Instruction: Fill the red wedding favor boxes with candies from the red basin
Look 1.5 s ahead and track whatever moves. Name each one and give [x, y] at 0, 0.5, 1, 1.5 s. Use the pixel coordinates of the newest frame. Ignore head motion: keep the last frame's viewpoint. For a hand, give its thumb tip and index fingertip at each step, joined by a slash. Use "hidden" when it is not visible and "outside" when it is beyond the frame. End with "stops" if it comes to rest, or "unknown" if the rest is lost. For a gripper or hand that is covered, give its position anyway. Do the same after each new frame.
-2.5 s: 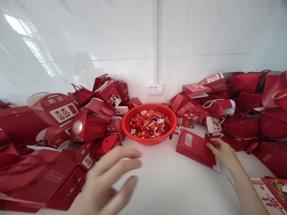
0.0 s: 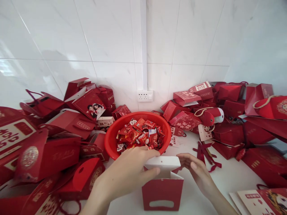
red favor box with window: [163, 185] [164, 190] stops
red and cream box with cartoon couple: [265, 203] [249, 184] [239, 173] [237, 172]
left hand: [157, 166]/[160, 164] [157, 167]/[160, 155] [157, 169]/[162, 159] [156, 165]/[162, 161]

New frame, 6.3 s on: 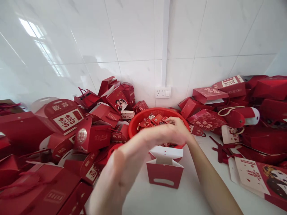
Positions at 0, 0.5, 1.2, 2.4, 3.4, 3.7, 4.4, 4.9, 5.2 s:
white candy packet with green edge: hidden [159, 134] [169, 121] [176, 119] [174, 121] stops
left hand: [133, 139]/[173, 129] [159, 134]/[157, 134] [172, 123]/[169, 122] [157, 128]/[158, 128] [161, 117]/[162, 118] [161, 120]/[163, 120] [164, 140]/[169, 136] [164, 122]/[162, 126] [167, 118]/[165, 119]
right hand: [166, 124]/[163, 123] [166, 126]/[163, 123] [169, 117]/[170, 119] [173, 112]/[175, 117] [171, 114]/[172, 117] [172, 115]/[173, 116] [172, 117]/[173, 116] [173, 116]/[174, 115] [171, 117]/[172, 115]

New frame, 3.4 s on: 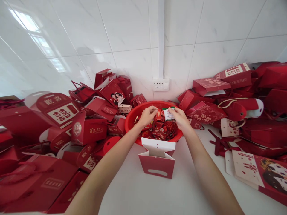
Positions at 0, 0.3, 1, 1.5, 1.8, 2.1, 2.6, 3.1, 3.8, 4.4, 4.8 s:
red candy packet with white logo: hidden hidden hidden [158, 113] [159, 111] [163, 113] [170, 109] [171, 109] [170, 110] [169, 110] [167, 114]
left hand: [157, 110]/[158, 112] [157, 113]/[159, 114] [160, 134]/[165, 129] [160, 116]/[158, 120] [162, 112]/[160, 112] [165, 114]/[160, 116] [165, 138]/[170, 132] [161, 120]/[163, 116] [158, 113]/[160, 113] [157, 111]/[159, 113] [159, 109]/[160, 111]
right hand: [167, 107]/[168, 111] [167, 108]/[169, 110] [168, 111]/[169, 109] [169, 110]/[170, 109] [167, 111]/[168, 108] [162, 113]/[163, 112] [171, 106]/[173, 107] [172, 106]/[173, 106] [171, 106]/[172, 106] [170, 107]/[171, 107] [167, 109]/[168, 108]

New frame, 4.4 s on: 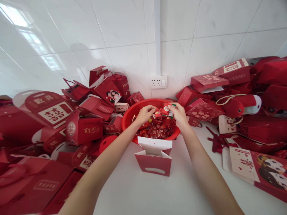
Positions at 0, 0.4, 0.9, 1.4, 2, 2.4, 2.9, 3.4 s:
red favor box with window: [154, 158] [154, 158] [154, 158] [154, 158] [158, 158] [158, 159] stops
white candy packet with green edge: [171, 112] [170, 111] [169, 111] [172, 103] [170, 126] [164, 129] [155, 131] [157, 132]
red candy packet with white logo: [166, 108] [165, 111] [163, 114] [170, 113] [164, 140] [158, 142] hidden hidden
dark red candy packet: [159, 112] [158, 111] [158, 112] [157, 112] [154, 134] [151, 137] hidden hidden
left hand: [155, 109]/[156, 111] [156, 107]/[157, 109] [159, 107]/[158, 108] [144, 113]/[149, 110] [150, 157]/[156, 143] [151, 159]/[158, 141] [151, 157]/[157, 139] [153, 151]/[162, 141]
right hand: [167, 105]/[169, 104] [165, 107]/[165, 106] [161, 109]/[164, 110] [165, 106]/[169, 104] [158, 133]/[161, 131] [152, 136]/[156, 133] [153, 133]/[149, 131] [158, 130]/[154, 124]

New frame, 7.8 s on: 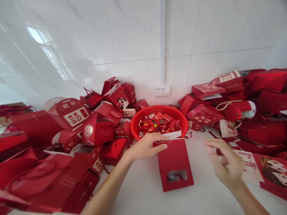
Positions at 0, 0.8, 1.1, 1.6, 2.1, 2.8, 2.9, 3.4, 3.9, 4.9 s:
left hand: [168, 146]/[171, 144] [168, 144]/[171, 143] [169, 144]/[171, 144] [168, 145]/[172, 144] [169, 144]/[171, 144] [169, 144]/[172, 143] [169, 144]/[172, 144] [168, 144]/[171, 144] [169, 145]/[172, 144] [166, 142]/[171, 136]
right hand: [205, 147]/[200, 147] [187, 154]/[184, 156] [188, 154]/[185, 155] [186, 157]/[182, 156] [186, 158]/[180, 155] [186, 157]/[181, 157] [186, 157]/[181, 156] [186, 157]/[180, 156] [186, 157]/[181, 158] [180, 136]/[176, 136]

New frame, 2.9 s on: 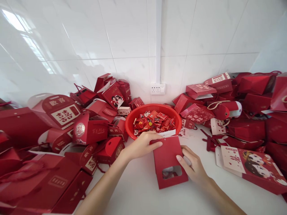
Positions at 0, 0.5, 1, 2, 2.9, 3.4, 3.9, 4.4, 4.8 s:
red favor box with window: [170, 161] [170, 161] [169, 161] [167, 156] stops
left hand: [163, 143]/[165, 142] [162, 143]/[165, 142] [163, 143]/[166, 142] [160, 140]/[165, 134] [162, 141]/[166, 137] [158, 143]/[157, 144] [157, 144]/[158, 143] [155, 147]/[154, 147] [156, 148]/[154, 150]
right hand: [179, 154]/[174, 153] [178, 155]/[173, 154] [178, 154]/[174, 155] [173, 135]/[169, 135] [171, 138]/[170, 136] [170, 140]/[169, 142] [170, 141]/[168, 143] [171, 145]/[168, 144] [173, 147]/[171, 151]

